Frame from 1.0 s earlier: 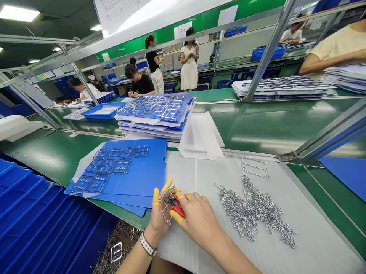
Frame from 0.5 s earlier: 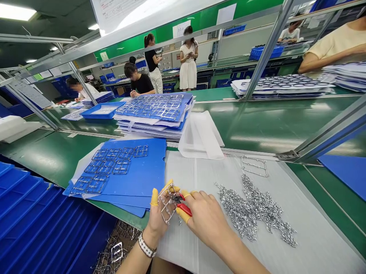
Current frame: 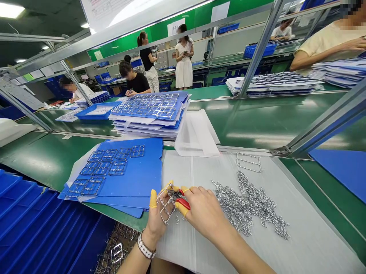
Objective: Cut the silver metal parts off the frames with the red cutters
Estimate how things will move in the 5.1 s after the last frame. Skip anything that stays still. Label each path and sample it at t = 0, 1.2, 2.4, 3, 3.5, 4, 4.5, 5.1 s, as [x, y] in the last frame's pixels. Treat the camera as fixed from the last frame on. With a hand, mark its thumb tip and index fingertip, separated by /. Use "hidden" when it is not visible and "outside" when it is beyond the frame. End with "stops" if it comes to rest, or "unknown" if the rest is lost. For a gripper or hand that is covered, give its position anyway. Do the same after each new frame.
red-handled cutters: [181, 200] [183, 206] [189, 198] [182, 207] [177, 209] stops
silver metal frame: [167, 203] [166, 201] hidden [171, 188] [162, 201] [165, 203] stops
right hand: [180, 201]/[183, 194] [184, 206]/[186, 199] [182, 201]/[184, 201] [179, 202]/[174, 198] [175, 212]/[171, 196] [173, 209]/[173, 197] [173, 210]/[172, 195] [176, 210]/[175, 195]

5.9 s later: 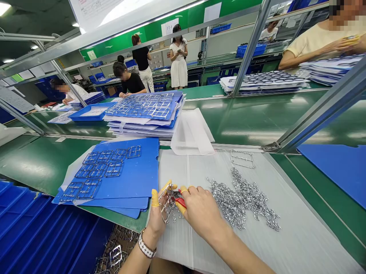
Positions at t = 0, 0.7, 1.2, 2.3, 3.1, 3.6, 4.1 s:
red-handled cutters: [179, 199] [181, 204] [177, 210] hidden hidden [193, 205] [171, 208]
silver metal frame: [114, 168] [114, 168] [114, 168] [114, 168] [126, 177] [133, 181] [160, 197]
left hand: [154, 188]/[171, 182] [149, 186]/[168, 180] [147, 184]/[165, 177] [117, 233]/[127, 216] [126, 183]/[126, 179] [130, 175]/[134, 162] [142, 182]/[158, 175]
right hand: [182, 200]/[184, 194] [183, 205]/[185, 200] [178, 210]/[179, 203] unknown

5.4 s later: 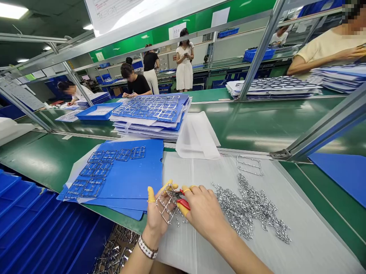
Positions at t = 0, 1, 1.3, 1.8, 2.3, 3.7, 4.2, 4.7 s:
red-handled cutters: [182, 200] [186, 206] [184, 205] [184, 209] [179, 213] [167, 233] [174, 208] [176, 208]
right hand: [183, 202]/[185, 196] [188, 205]/[189, 200] [187, 206]/[187, 199] [186, 209]/[186, 202] [181, 213]/[181, 205] [172, 228]/[159, 219] [172, 210]/[171, 194] [175, 210]/[174, 194]

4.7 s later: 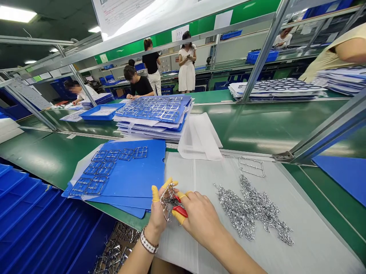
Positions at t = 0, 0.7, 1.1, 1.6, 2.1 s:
red-handled cutters: [178, 206] [184, 199] [184, 199] [188, 207] [187, 207]
right hand: [177, 209]/[176, 193] [185, 199]/[186, 194] [185, 201]/[187, 196] [190, 207]/[191, 202] [191, 207]/[191, 202]

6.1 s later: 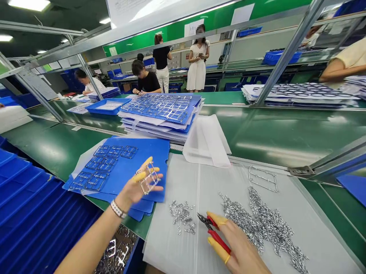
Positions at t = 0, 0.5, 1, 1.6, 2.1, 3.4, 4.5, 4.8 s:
red-handled cutters: [214, 231] [186, 223] [183, 216] [182, 216] [191, 210] [195, 219] [198, 214] [204, 198]
silver metal frame: [148, 177] [171, 209] [173, 210] [174, 211] [177, 213] [179, 211] [178, 205] [191, 212]
left hand: [146, 172]/[154, 160] [160, 190]/[173, 183] [162, 190]/[179, 187] [164, 192]/[180, 187] [164, 191]/[185, 191] [164, 190]/[183, 190] [172, 198]/[178, 184] [198, 237]/[191, 196]
right hand: [213, 235]/[206, 215] [187, 225]/[183, 209] [184, 218]/[181, 203] [184, 219]/[184, 208] [192, 212]/[194, 205] [198, 221]/[200, 216] [194, 215]/[195, 212] [192, 198]/[193, 196]

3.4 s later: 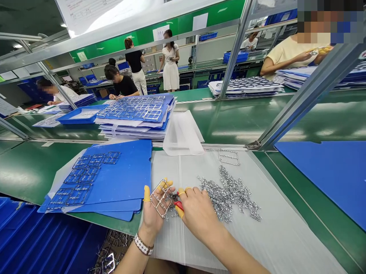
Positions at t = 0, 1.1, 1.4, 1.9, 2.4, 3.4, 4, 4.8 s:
red-handled cutters: [178, 202] [179, 197] [181, 181] [157, 229] [166, 204] [172, 196] [178, 202] [176, 202]
silver metal frame: [162, 199] [160, 194] [170, 195] [157, 193] [157, 199] [161, 200] [157, 198] [160, 198]
left hand: [147, 185]/[165, 180] [153, 188]/[160, 176] [177, 213]/[169, 183] [142, 179]/[157, 176] [142, 184]/[160, 179] [147, 185]/[163, 180] [142, 182]/[160, 178] [144, 183]/[161, 178]
right hand: [180, 203]/[182, 199] [175, 198]/[176, 196] [170, 184]/[173, 183] [162, 220]/[152, 213] [164, 206]/[163, 191] [174, 197]/[175, 192] [179, 201]/[180, 195] [179, 201]/[179, 196]

